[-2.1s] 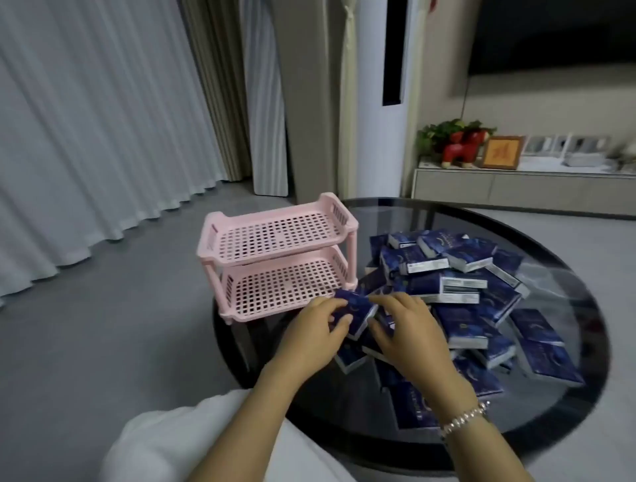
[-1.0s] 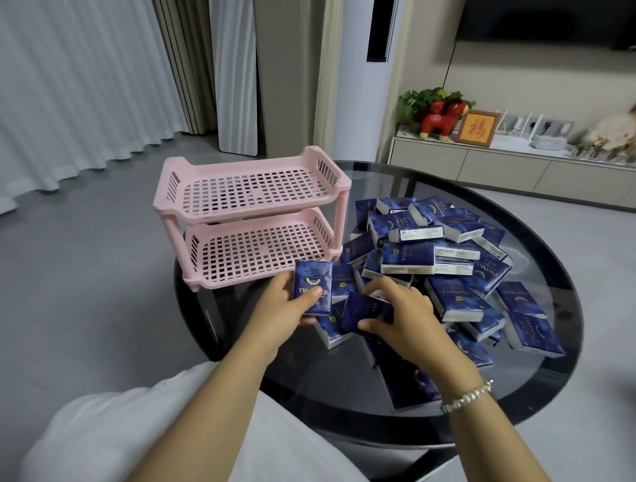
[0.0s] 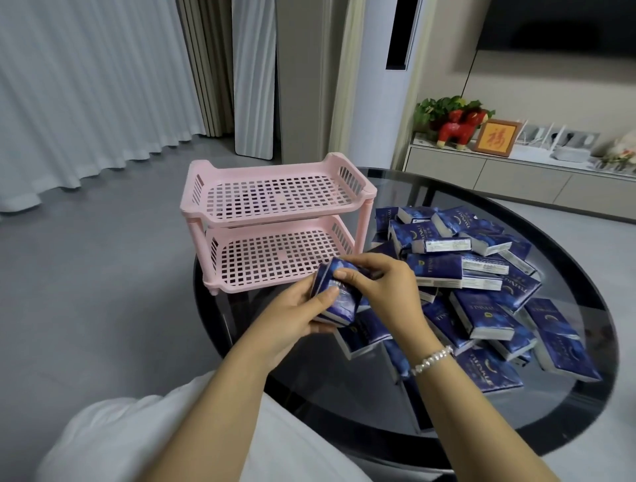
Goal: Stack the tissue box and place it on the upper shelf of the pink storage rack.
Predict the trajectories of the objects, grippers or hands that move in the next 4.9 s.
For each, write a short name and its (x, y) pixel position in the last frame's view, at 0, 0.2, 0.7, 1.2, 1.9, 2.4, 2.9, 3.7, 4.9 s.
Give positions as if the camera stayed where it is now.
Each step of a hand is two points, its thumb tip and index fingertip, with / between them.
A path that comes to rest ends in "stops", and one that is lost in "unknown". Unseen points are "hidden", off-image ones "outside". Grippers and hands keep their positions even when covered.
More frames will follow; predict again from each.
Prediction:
blue tissue pack: (322, 283) (306, 292) (287, 287) (290, 286) (283, 273) (310, 280) (315, 270) (321, 127) (325, 136)
blue tissue pack: (341, 293) (323, 295) (308, 294) (309, 294) (295, 275) (313, 292) (320, 279) (324, 139) (327, 148)
blue tissue pack: (362, 334) (362, 334) (355, 335) (347, 293) (318, 279) (318, 318) (329, 307) (331, 160) (331, 167)
left hand: (336, 288)/(343, 270) (321, 286)/(324, 274) (301, 284)/(298, 273) (303, 283)/(293, 262) (313, 265)/(292, 246) (315, 321)/(295, 268) (330, 309)/(314, 260) (327, 166)/(319, 135) (331, 165)/(310, 127)
right hand: (332, 270)/(336, 258) (350, 264)/(345, 254) (353, 337)/(342, 307) (350, 281)/(351, 268) (317, 267)/(321, 263) (327, 320)/(314, 271) (338, 299)/(321, 262) (336, 155)/(327, 123) (336, 165)/(328, 135)

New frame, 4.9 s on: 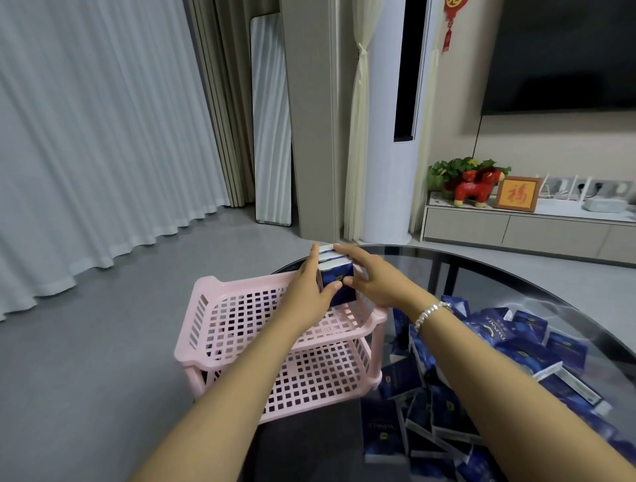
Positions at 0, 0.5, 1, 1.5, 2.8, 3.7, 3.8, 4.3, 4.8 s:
blue tissue pack: (384, 429) (384, 429) (384, 429) (384, 429) (384, 427) (358, 442) (358, 447) (361, 466) (350, 481)
blue tissue pack: (453, 413) (453, 413) (453, 413) (453, 413) (473, 457) (450, 437) (434, 440) (387, 455) (377, 471)
left hand: (338, 279)/(315, 238) (339, 280)/(310, 236) (330, 270)/(314, 242) (332, 271)/(302, 238) (386, 435)/(374, 379) (356, 430)/(343, 405) (352, 436)/(344, 420) (367, 455)/(358, 452) (371, 474)/(380, 463)
right hand: (344, 276)/(333, 245) (342, 276)/(337, 240) (349, 266)/(341, 246) (346, 270)/(345, 242) (412, 465)/(401, 442) (460, 436)/(459, 407) (447, 437)/(440, 419) (395, 448)/(393, 442) outside

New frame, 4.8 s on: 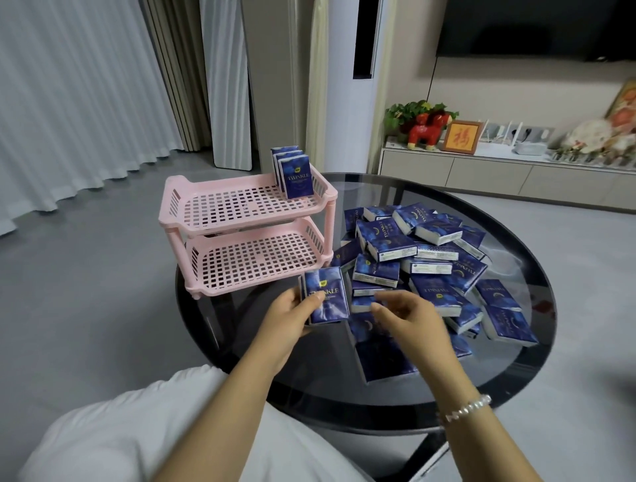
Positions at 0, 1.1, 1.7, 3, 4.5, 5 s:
blue tissue pack: (306, 296) (300, 310) (302, 310) (289, 304) (290, 289) (294, 265)
blue tissue pack: (326, 295) (322, 314) (309, 310) (298, 304) (296, 298) (299, 271)
blue tissue pack: (367, 327) (369, 318) (330, 310) (309, 305) (301, 310) (303, 279)
blue tissue pack: (384, 359) (384, 359) (384, 359) (337, 298) (310, 332) (310, 310)
left hand: (321, 295)/(328, 288) (319, 309)/(301, 280) (331, 301)/(305, 272) (313, 291)/(291, 273) (305, 338)/(268, 282) (303, 307)/(277, 256)
right hand: (370, 302)/(373, 297) (369, 310)/(371, 291) (332, 290)/(323, 270) (339, 282)/(328, 284) (322, 347)/(299, 281) (321, 314)/(304, 261)

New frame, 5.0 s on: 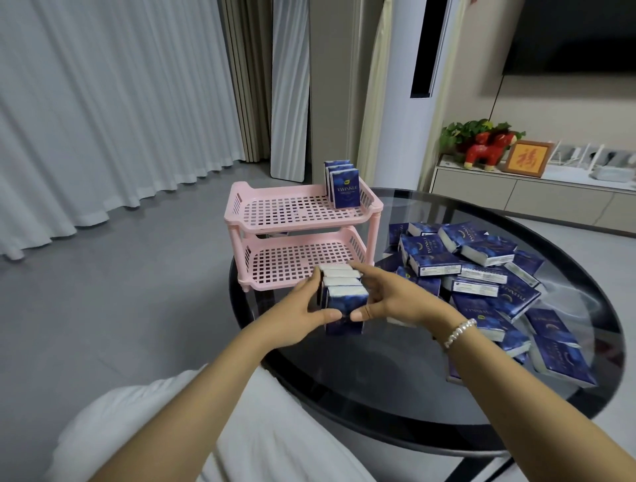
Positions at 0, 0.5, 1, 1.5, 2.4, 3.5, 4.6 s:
blue tissue pack: (336, 268) (346, 168) (346, 162) (343, 165) (344, 168) (346, 172) (342, 175)
blue tissue pack: (340, 275) (349, 177) (348, 169) (347, 174) (350, 181) (346, 183) (344, 179)
blue tissue pack: (343, 283) (353, 182) (350, 172) (349, 177) (353, 187) (347, 189) (347, 184)
blue tissue pack: (347, 309) (357, 206) (353, 190) (350, 195) (354, 202) (348, 209) (350, 200)
left hand: (340, 309)/(321, 259) (358, 202)/(343, 167) (359, 182)/(339, 169) (349, 192)/(345, 173) (355, 202)/(349, 165) (336, 164)/(336, 153) (385, 217)/(393, 216)
right hand: (357, 318)/(345, 266) (359, 211)/(349, 171) (354, 190)/(348, 162) (354, 193)/(345, 160) (357, 181)/(349, 165) (362, 172)/(351, 162) (408, 224)/(397, 217)

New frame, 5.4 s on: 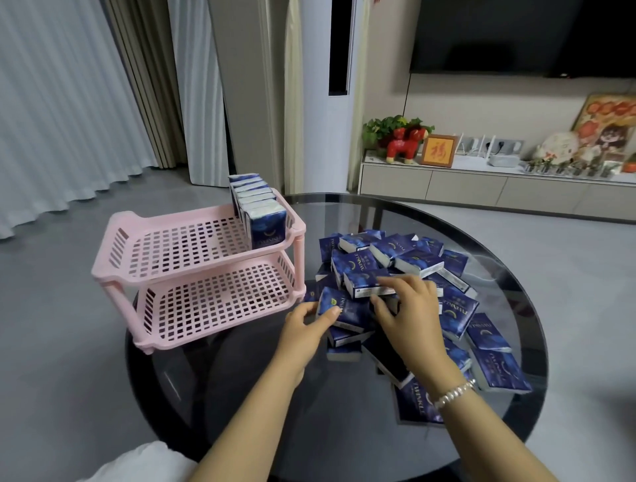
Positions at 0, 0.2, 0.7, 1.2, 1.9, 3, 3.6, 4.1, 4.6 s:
blue tissue pack: (343, 310) (323, 306) (303, 312) (312, 335) (338, 358) (322, 370) hidden hidden hidden
blue tissue pack: (369, 283) (368, 286) (356, 284) (326, 316) (350, 338) (335, 354) hidden hidden hidden
blue tissue pack: hidden hidden hidden (420, 347) (437, 346) (370, 357) (329, 345) (315, 352) (312, 347)
left hand: (337, 306)/(331, 305) (315, 301)/(316, 297) (294, 302)/(292, 291) (317, 310)/(314, 290) (342, 328)/(335, 314) (330, 331)/(327, 302) (337, 339)/(322, 304) (318, 342)/(303, 305) (311, 338)/(292, 307)
right hand: (373, 293)/(378, 276) (355, 280)/(378, 269) (351, 274)/(364, 263) (336, 311)/(352, 322) (436, 344)/(460, 324) (374, 321)/(369, 310) (337, 317)/(329, 305) (353, 326)/(351, 308) (368, 351)/(381, 321)

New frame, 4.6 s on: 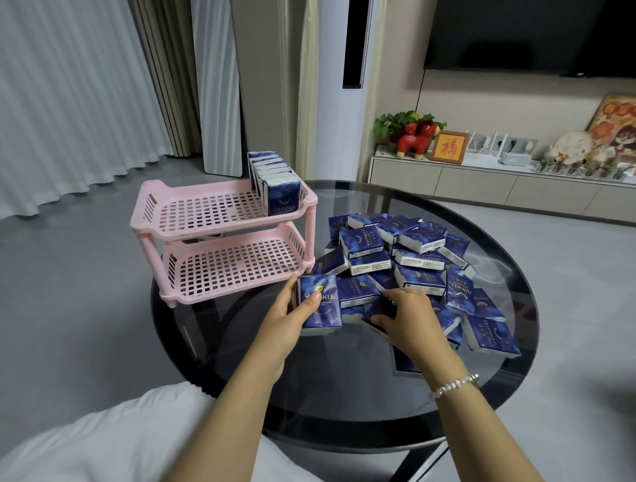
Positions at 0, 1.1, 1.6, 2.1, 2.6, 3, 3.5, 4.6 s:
blue tissue pack: hidden hidden hidden (283, 289) (284, 290) (288, 289) (280, 272) (229, 154)
blue tissue pack: hidden hidden hidden (288, 301) (291, 301) (294, 299) (286, 280) (234, 160)
blue tissue pack: (320, 302) (312, 307) (303, 324) (290, 313) (294, 312) (299, 310) (289, 287) (236, 164)
blue tissue pack: (381, 316) (344, 314) (321, 315) (296, 336) (301, 337) (303, 334) (295, 318) (243, 193)
left hand: (320, 293)/(303, 269) (319, 293)/(307, 265) (320, 308)/(308, 278) (298, 350)/(275, 284) (295, 342)/(267, 290) (299, 342)/(271, 290) (305, 328)/(262, 262) (239, 195)/(226, 160)
right hand: (370, 312)/(383, 288) (338, 312)/(345, 282) (324, 289)/(315, 269) (307, 350)/(295, 277) (303, 342)/(295, 278) (305, 338)/(302, 274) (296, 316)/(291, 260) (240, 181)/(236, 143)

